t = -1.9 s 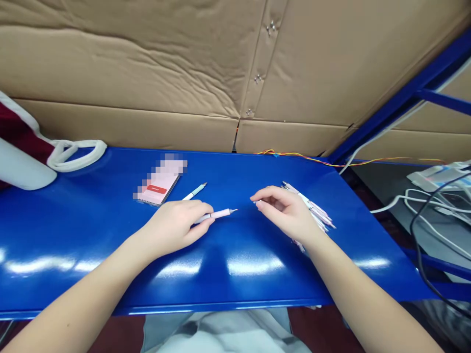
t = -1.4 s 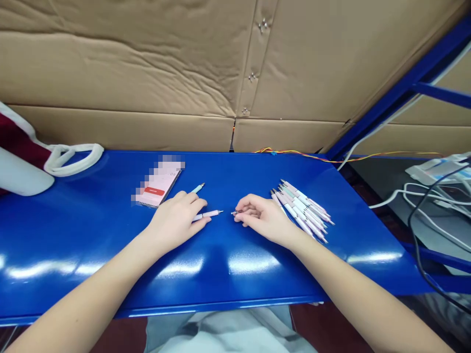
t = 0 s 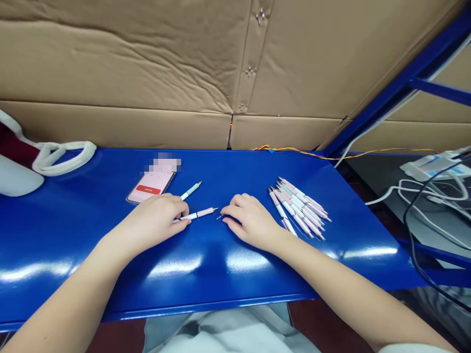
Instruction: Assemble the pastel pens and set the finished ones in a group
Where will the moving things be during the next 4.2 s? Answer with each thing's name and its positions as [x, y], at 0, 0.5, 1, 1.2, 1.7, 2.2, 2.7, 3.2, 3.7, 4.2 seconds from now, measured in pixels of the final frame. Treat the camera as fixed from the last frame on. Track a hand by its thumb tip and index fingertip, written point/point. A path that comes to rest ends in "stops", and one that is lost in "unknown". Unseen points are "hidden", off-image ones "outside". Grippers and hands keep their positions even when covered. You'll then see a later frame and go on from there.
pastel pink pen: [194, 215] [197, 215] [199, 217] [199, 217] [201, 219] [201, 215] [203, 216] [205, 219] [210, 216] [212, 214]
tiny pen spring: [219, 217] [227, 208] [226, 211] [225, 211] [224, 214] hidden hidden hidden hidden hidden
left hand: [192, 219]/[186, 222] [191, 218]/[189, 220] [192, 219]/[190, 221] [192, 219]/[191, 221] [194, 221]/[192, 223] [196, 219]/[194, 220] [196, 220]/[195, 222] [199, 222]/[198, 222] [202, 220]/[200, 219] [202, 220]/[204, 217]
right hand: [224, 218]/[222, 215] [233, 207]/[231, 209] [233, 209]/[231, 210] [231, 210]/[229, 211] [230, 211]/[228, 213] [242, 205]/[229, 202] [238, 211]/[229, 207] [234, 217]/[232, 218] [235, 213]/[232, 214] [236, 209]/[235, 211]

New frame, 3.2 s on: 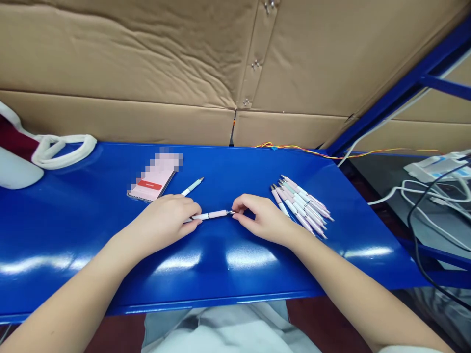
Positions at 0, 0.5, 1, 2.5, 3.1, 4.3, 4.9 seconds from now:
pastel pink pen: [207, 216] [212, 213] [213, 211] [217, 212] [219, 211] [195, 188] [198, 188]
pastel pink pen: hidden hidden hidden hidden hidden [288, 222] [244, 216]
left hand: [201, 219]/[199, 218] [203, 217]/[202, 216] [204, 216]/[206, 214] [207, 217]/[208, 214] [207, 216]/[208, 213] [189, 193]/[178, 197] [215, 210]/[210, 205]
right hand: [236, 214]/[234, 215] [237, 210]/[234, 211] [239, 207]/[237, 208] [240, 204]/[240, 213] [240, 206]/[239, 207] [279, 193]/[273, 188] [252, 192]/[252, 180]

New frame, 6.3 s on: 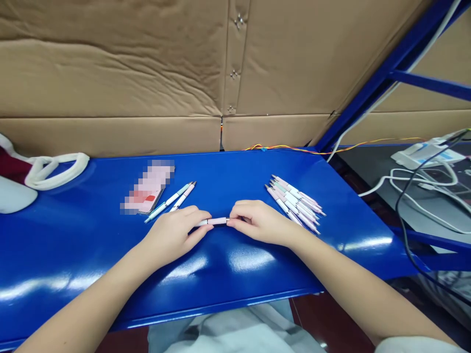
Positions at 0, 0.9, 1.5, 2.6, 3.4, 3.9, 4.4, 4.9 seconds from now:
pastel pink pen: [211, 222] [211, 223] [209, 221] [198, 218] stops
small metal pen tip: hidden hidden [235, 216] [229, 221] [235, 214] [231, 220] [227, 227] [227, 227]
tiny pen spring: hidden hidden hidden hidden [221, 224] [221, 217] [226, 208] [226, 209]
left hand: [209, 226]/[212, 220] [210, 227]/[210, 224] [209, 224]/[209, 223] [219, 227]/[217, 218] [215, 228]/[208, 218] [197, 222]/[195, 222] stops
right hand: [227, 221]/[232, 227] [228, 220]/[229, 226] [234, 219]/[232, 222] [227, 222]/[227, 221] [233, 220]/[228, 213] [227, 216]/[227, 217] [233, 207]/[231, 209] [234, 207]/[231, 209]

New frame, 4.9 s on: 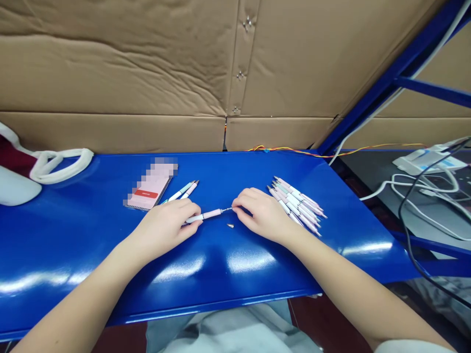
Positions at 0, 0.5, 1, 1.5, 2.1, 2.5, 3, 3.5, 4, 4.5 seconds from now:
small metal pen tip: [230, 226] [230, 226] [230, 226] [239, 211] [228, 209] [227, 211] [230, 211] [232, 212] hidden hidden
right hand: [236, 207]/[233, 209] [233, 210]/[230, 213] [229, 218]/[230, 208] [242, 214]/[240, 215] [229, 209]/[232, 207] [228, 212]/[229, 209] [229, 211]/[231, 212] [228, 220]/[228, 208] [229, 214]/[228, 212] [229, 214]/[229, 216]

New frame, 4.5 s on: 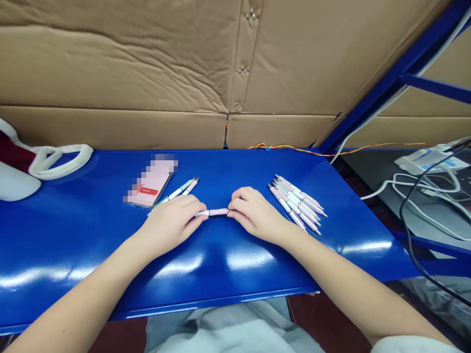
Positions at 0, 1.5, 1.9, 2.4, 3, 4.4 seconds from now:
pastel pink pen: [209, 213] [188, 197] stops
pastel pink pen: [286, 207] [291, 215] [272, 216] [213, 210] [216, 219] [212, 217]
left hand: [205, 216]/[205, 214] [188, 202]/[179, 206] [187, 197]/[182, 200] [214, 216]/[212, 206] [212, 223]/[213, 221] [210, 221]/[213, 217]
right hand: [229, 211]/[230, 213] [271, 191]/[271, 187] [266, 190]/[259, 183] [229, 206]/[236, 206] [230, 219]/[233, 222] [228, 216]/[230, 219]

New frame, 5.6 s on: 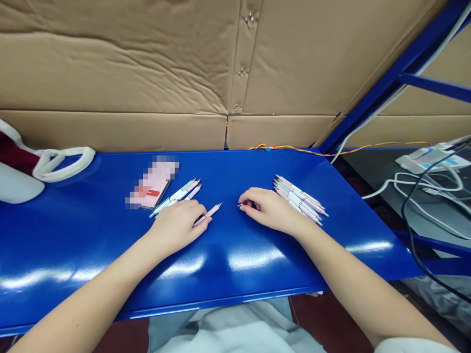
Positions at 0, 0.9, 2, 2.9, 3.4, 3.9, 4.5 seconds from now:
pastel pink pen: [202, 218] [204, 217] [199, 205] [202, 207] stops
tiny pen spring: hidden [230, 228] [230, 228] [230, 228] [227, 227] [226, 226] [231, 216]
left hand: [209, 218]/[205, 219] [222, 223]/[219, 217] [197, 209]/[195, 208] [199, 212]/[199, 209] [198, 213]/[199, 210] stops
right hand: [244, 206]/[239, 207] [241, 215]/[234, 213] [236, 220]/[229, 221] [232, 230]/[227, 224] [233, 224]/[232, 226] [232, 223]/[235, 226] [240, 216]/[239, 219]

